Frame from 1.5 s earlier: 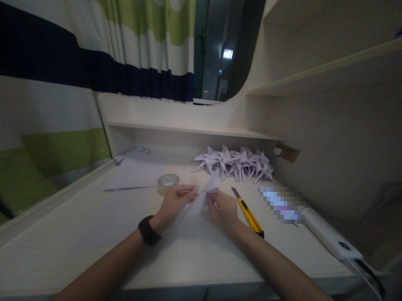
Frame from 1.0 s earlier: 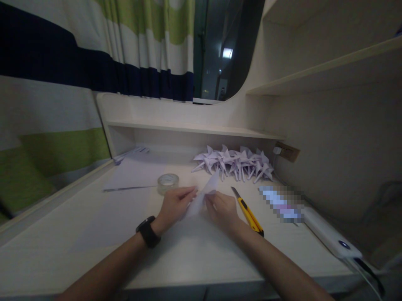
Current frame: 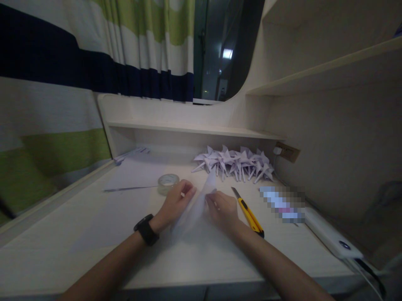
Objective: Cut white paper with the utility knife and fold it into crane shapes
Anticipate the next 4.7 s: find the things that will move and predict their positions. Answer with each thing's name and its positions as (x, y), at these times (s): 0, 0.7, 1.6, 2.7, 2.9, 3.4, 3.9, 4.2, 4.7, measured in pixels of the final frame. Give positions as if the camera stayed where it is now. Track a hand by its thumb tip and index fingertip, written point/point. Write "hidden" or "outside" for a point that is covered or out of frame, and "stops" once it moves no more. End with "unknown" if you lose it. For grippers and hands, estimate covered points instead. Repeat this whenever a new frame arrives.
left hand: (195, 189)/(193, 193) (196, 193)/(193, 201) (198, 196)/(194, 204) (200, 198)/(198, 204) (200, 199)/(198, 194) (198, 199)/(200, 199) (198, 199)/(203, 197) (198, 200)/(204, 196) (197, 199)/(204, 193)

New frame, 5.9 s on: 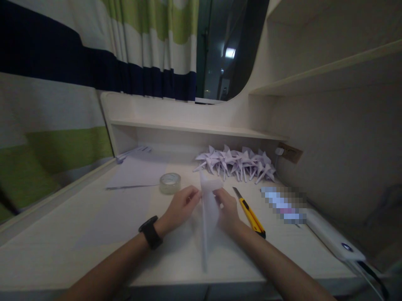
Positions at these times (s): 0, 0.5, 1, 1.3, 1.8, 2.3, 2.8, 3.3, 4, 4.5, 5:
white paper pinwheel: (209, 205) (208, 203) (205, 204) (204, 205) (202, 205) (207, 194) (212, 179) (208, 172) (202, 168) stops
left hand: (201, 193)/(200, 200) (201, 192)/(200, 199) (201, 195)/(199, 201) (201, 196)/(199, 202) (201, 195)/(201, 202) (199, 193)/(202, 199) (200, 202)/(203, 207) (202, 195)/(202, 195) (201, 197)/(200, 197) (201, 197)/(201, 198) (199, 195)/(199, 197)
right hand: (212, 200)/(208, 198) (212, 198)/(208, 197) (212, 199)/(207, 198) (212, 199)/(207, 198) (211, 199)/(206, 198) (216, 193)/(212, 193) (222, 185)/(223, 178) (218, 186)/(219, 182) (218, 189)/(215, 184) (217, 190)/(217, 182) (212, 197)/(209, 189)

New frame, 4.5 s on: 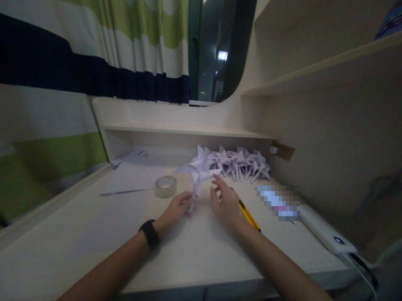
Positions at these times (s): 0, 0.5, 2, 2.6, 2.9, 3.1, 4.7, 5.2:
white paper pinwheel: (198, 171) (196, 170) (212, 157) (212, 159) (210, 160) (211, 160) hidden hidden
left hand: (197, 199)/(197, 200) (194, 196)/(195, 198) (196, 205)/(200, 202) (196, 205)/(200, 202) (196, 205)/(200, 202) (196, 205)/(200, 202) (175, 247)/(185, 221) unknown
right hand: (212, 191)/(212, 183) (208, 198)/(204, 191) (211, 175)/(212, 175) (210, 174)/(213, 174) (211, 175)/(213, 175) (211, 175)/(213, 176) (194, 199)/(192, 198) (194, 200)/(191, 199)

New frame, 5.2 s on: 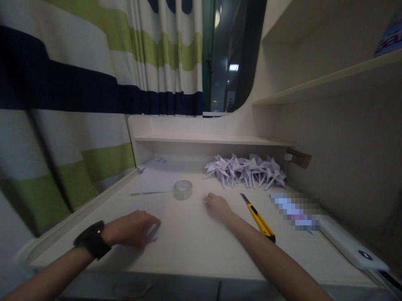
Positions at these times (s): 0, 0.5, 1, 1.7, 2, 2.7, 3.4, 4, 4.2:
square white paper sheet: (137, 215) (134, 215) (139, 211) (139, 195) (164, 199) (220, 210) (220, 206) stops
right hand: (208, 204)/(205, 203) (208, 204)/(207, 205) (208, 204)/(207, 205) (205, 200)/(203, 200) (209, 187)/(204, 190) (224, 195)/(228, 200) (227, 201)/(225, 201) (227, 206)/(225, 204) (226, 202)/(226, 203)

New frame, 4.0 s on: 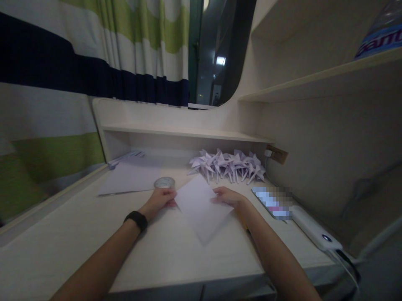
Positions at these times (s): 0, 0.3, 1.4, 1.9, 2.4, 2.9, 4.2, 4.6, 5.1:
square white paper sheet: (203, 206) (203, 204) (202, 199) (197, 206) (199, 218) (207, 235) (201, 214) stops
right hand: (212, 203)/(209, 200) (211, 199)/(210, 199) (213, 196)/(205, 189) (203, 198)/(195, 188) (196, 197)/(192, 190) (193, 194)/(193, 196) (199, 187)/(199, 186) (198, 188)/(198, 187) (202, 182)/(203, 184)

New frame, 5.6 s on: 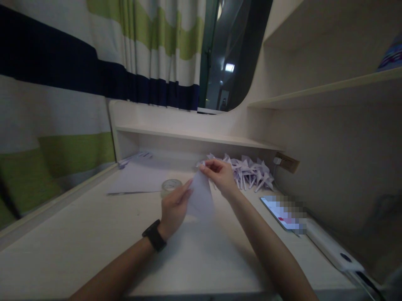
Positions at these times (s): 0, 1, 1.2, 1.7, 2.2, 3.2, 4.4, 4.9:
square white paper sheet: (201, 197) (199, 195) (199, 195) (200, 198) (204, 202) (198, 205) (197, 226) (197, 238)
left hand: (191, 192)/(192, 181) (189, 191)/(190, 181) (189, 191)/(191, 182) (191, 193)/(192, 183) (193, 193)/(195, 184) (190, 188)/(189, 180) (195, 182)/(195, 188) (195, 189)/(197, 191)
right hand: (200, 167)/(202, 167) (202, 162)/(202, 163) (202, 162)/(202, 164) (204, 161)/(204, 164) (211, 157)/(212, 161) (194, 173)/(200, 179) (194, 196)/(199, 202) (195, 195)/(196, 202)

